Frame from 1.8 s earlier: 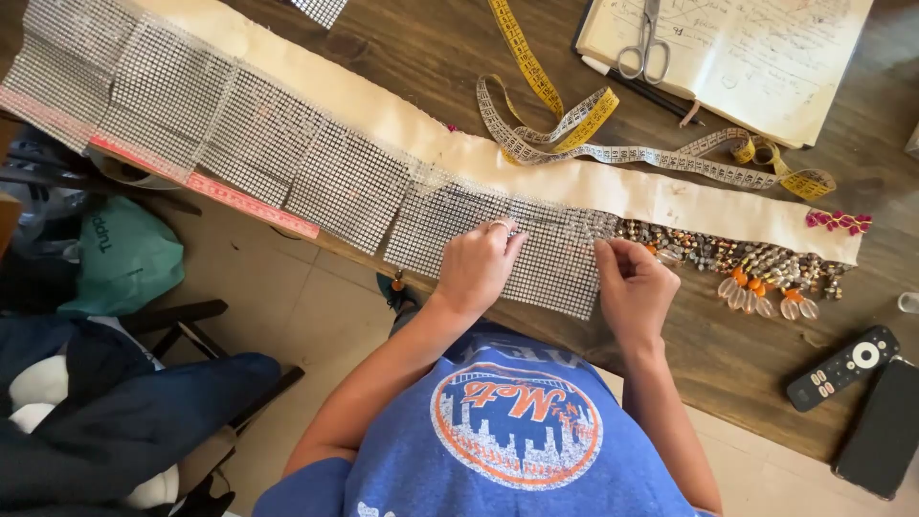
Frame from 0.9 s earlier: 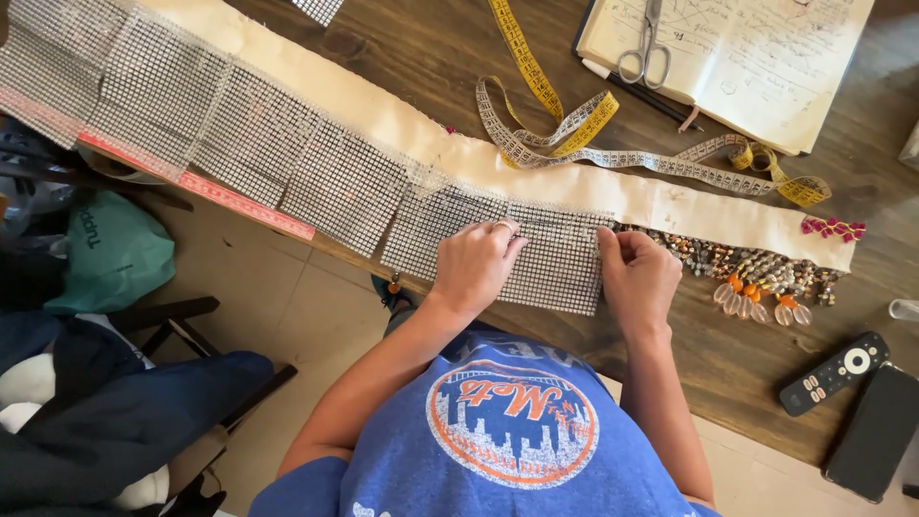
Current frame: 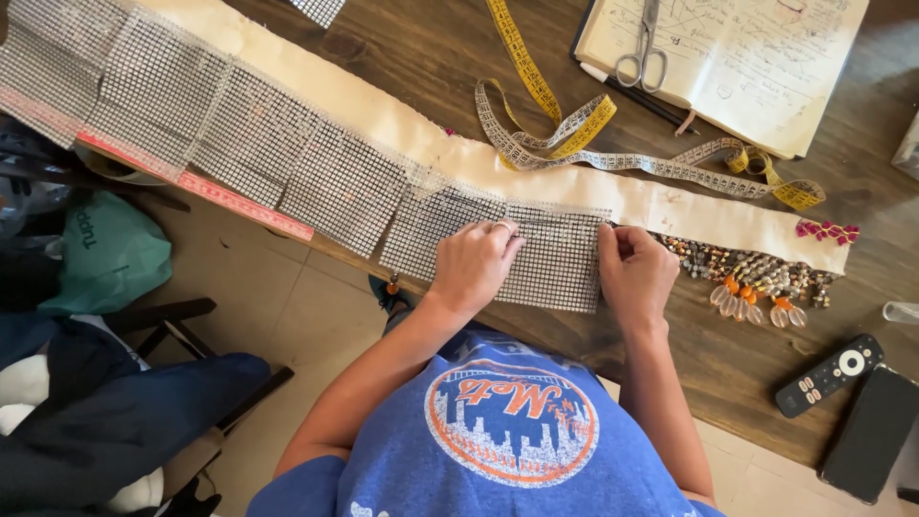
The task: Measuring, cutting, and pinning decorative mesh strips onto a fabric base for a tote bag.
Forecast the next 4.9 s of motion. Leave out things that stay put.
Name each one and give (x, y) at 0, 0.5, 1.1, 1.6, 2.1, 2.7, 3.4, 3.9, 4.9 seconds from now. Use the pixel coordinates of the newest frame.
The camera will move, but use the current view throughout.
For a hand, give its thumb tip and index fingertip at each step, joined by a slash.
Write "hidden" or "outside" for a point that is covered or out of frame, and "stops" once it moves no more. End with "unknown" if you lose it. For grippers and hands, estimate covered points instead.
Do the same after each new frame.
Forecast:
left hand: (522, 245)/(515, 234) (589, 290)/(574, 223) (587, 295)/(575, 216) (491, 194)/(482, 183) (494, 192)/(483, 182) (493, 191)/(488, 181) (505, 301)/(507, 293) (513, 281)/(509, 284) (509, 284)/(512, 282)
right hand: (602, 228)/(607, 238) (600, 226)/(602, 212) (599, 229)/(600, 214) (511, 258)/(527, 214) (504, 267)/(523, 215) (502, 268)/(524, 215) (585, 258)/(597, 238) stops

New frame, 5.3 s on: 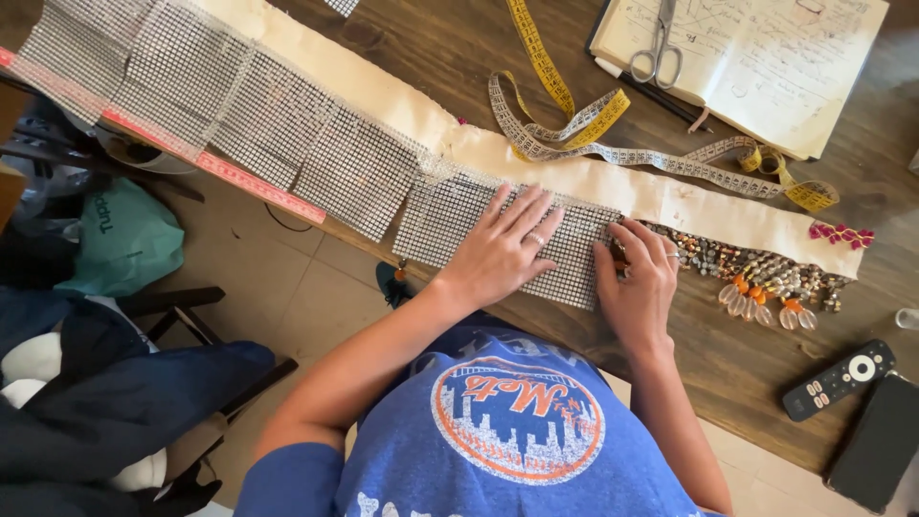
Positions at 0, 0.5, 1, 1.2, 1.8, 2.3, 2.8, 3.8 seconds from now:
left hand: (562, 263)/(563, 214) (566, 270)/(551, 195) (563, 266)/(550, 194) (565, 264)/(553, 194) (463, 304)/(437, 316) (400, 290)/(396, 263) (327, 261)/(335, 246) (553, 355)/(548, 305)
right hand: (596, 245)/(611, 225) (609, 223)/(621, 217) (612, 219)/(620, 214) (617, 217)/(626, 214) (586, 261)/(581, 269) (525, 327)/(531, 325) (549, 326)/(554, 325) (585, 325)/(589, 321)

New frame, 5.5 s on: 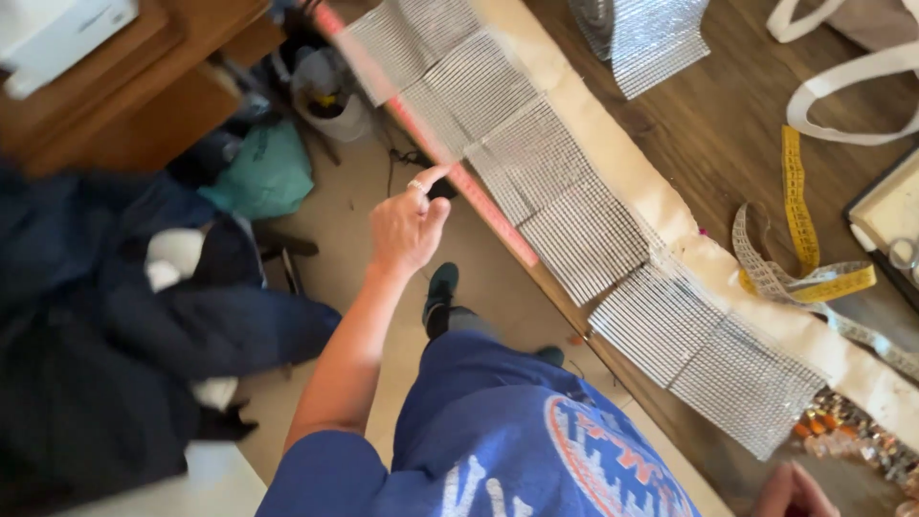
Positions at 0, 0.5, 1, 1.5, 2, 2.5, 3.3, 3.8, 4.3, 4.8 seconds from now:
yellow and white measuring tape: (818, 290) (818, 290) (818, 290) (818, 290) (776, 204) (561, 98) (603, 111) (609, 117) stops
left hand: (445, 203)/(446, 168) (379, 164)/(389, 152) (386, 171)/(405, 137) (391, 168)/(374, 152) (388, 151)/(387, 131) (451, 80)/(439, 100) (443, 141)/(432, 146) (441, 141)/(433, 143) (439, 143)/(422, 137) (439, 143)/(422, 136)

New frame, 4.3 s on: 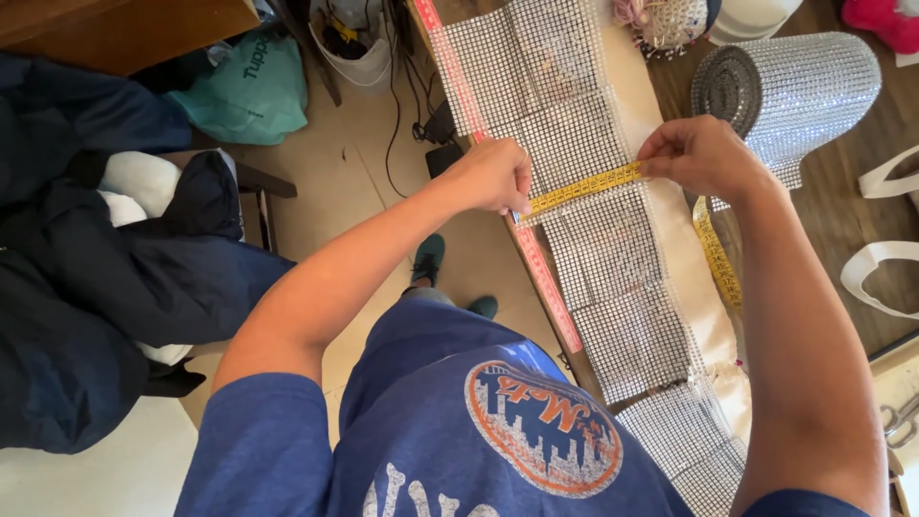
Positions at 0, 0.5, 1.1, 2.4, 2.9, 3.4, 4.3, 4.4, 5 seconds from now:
yellow and white measuring tape: (709, 241) (709, 240) (762, 288) (800, 375) (800, 375) (800, 375) (800, 375) (800, 375) (763, 390)
roll of silver rhinestone mesh: (785, 93) (785, 93) (785, 93) (817, 132) (842, 237) (868, 238) (845, 203) (827, 187) (795, 150)
left hand: (532, 214)/(520, 207) (531, 213)/(520, 205) (737, 208)/(738, 208) (796, 122)/(828, 50) unknown
right hand: (643, 169)/(642, 167) (645, 168)/(642, 164) (852, 271)/(849, 260) (819, 217)/(813, 218) (810, 311)/(837, 297) (835, 313)/(832, 307) (811, 343)/(824, 334) (785, 320)/(800, 328) (806, 376)/(809, 385)

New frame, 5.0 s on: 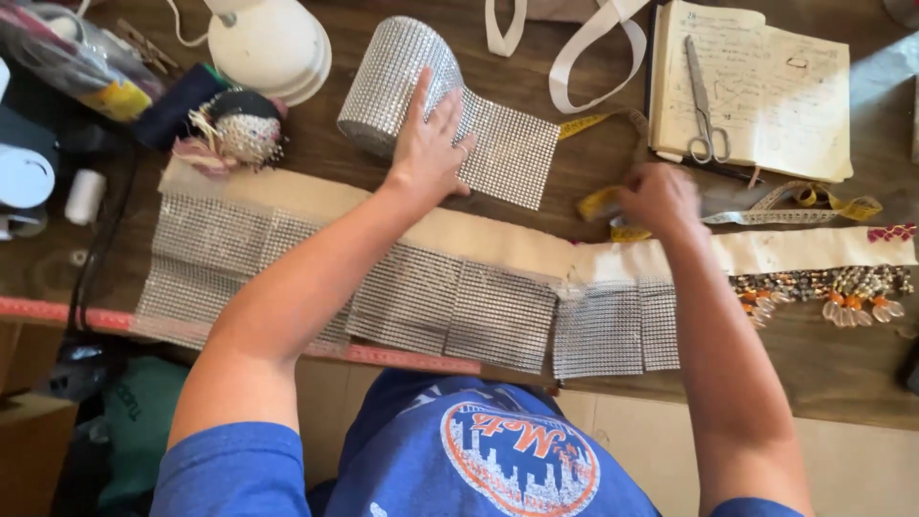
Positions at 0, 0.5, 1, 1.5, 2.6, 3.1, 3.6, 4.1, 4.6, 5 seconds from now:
yellow and white measuring tape: (620, 218) (666, 199) (613, 205) (629, 198) (546, 192) (587, 131) stops
roll of silver rhinestone mesh: (416, 98) (402, 86) (403, 102) stops
left hand: (472, 196)/(479, 131) (467, 184)/(476, 149) (473, 183)/(480, 147) (484, 180)/(480, 152) (464, 194)/(468, 184) unknown
right hand: (618, 190)/(632, 188) (564, 150)/(571, 131) (563, 144)/(553, 118) (513, 184)/(509, 172) (540, 177)/(533, 154) (592, 141)/(601, 132) stops

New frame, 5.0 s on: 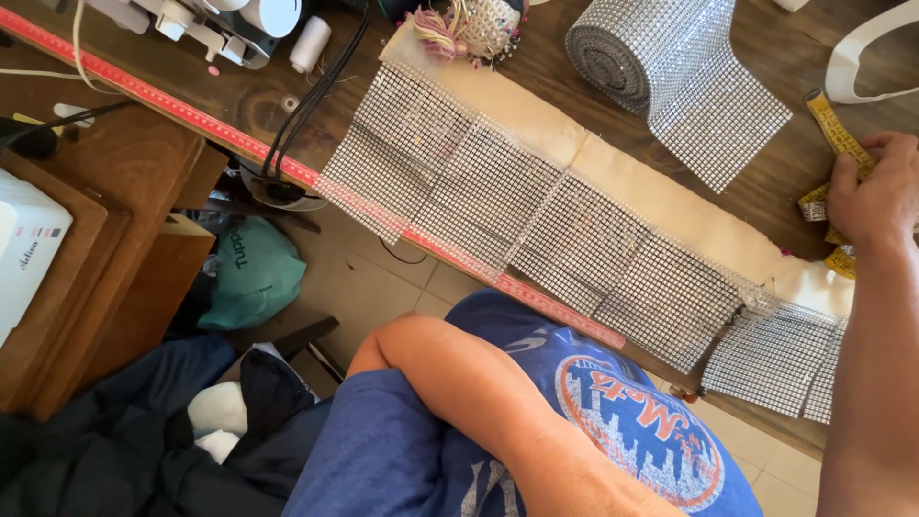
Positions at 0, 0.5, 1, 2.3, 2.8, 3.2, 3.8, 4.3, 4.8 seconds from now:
yellow and white measuring tape: (841, 141) (841, 143) (841, 144) (865, 222) (854, 232) (854, 226) (838, 251) (841, 259) (830, 254)
roll of silver rhinestone mesh: (662, 60) (662, 60) (662, 60) (662, 60) (662, 60) (662, 16) (710, 46) stops
left hand: (324, 352)/(363, 371) (356, 346)/(390, 366) unknown
right hand: (847, 155)/(871, 143) (848, 156)/(872, 143) (849, 155)/(873, 142) (725, 169)/(726, 162) (732, 188)/(736, 182) (728, 177)/(739, 178) (790, 192)/(831, 177) (807, 193)/(828, 194) (798, 191)/(814, 184)

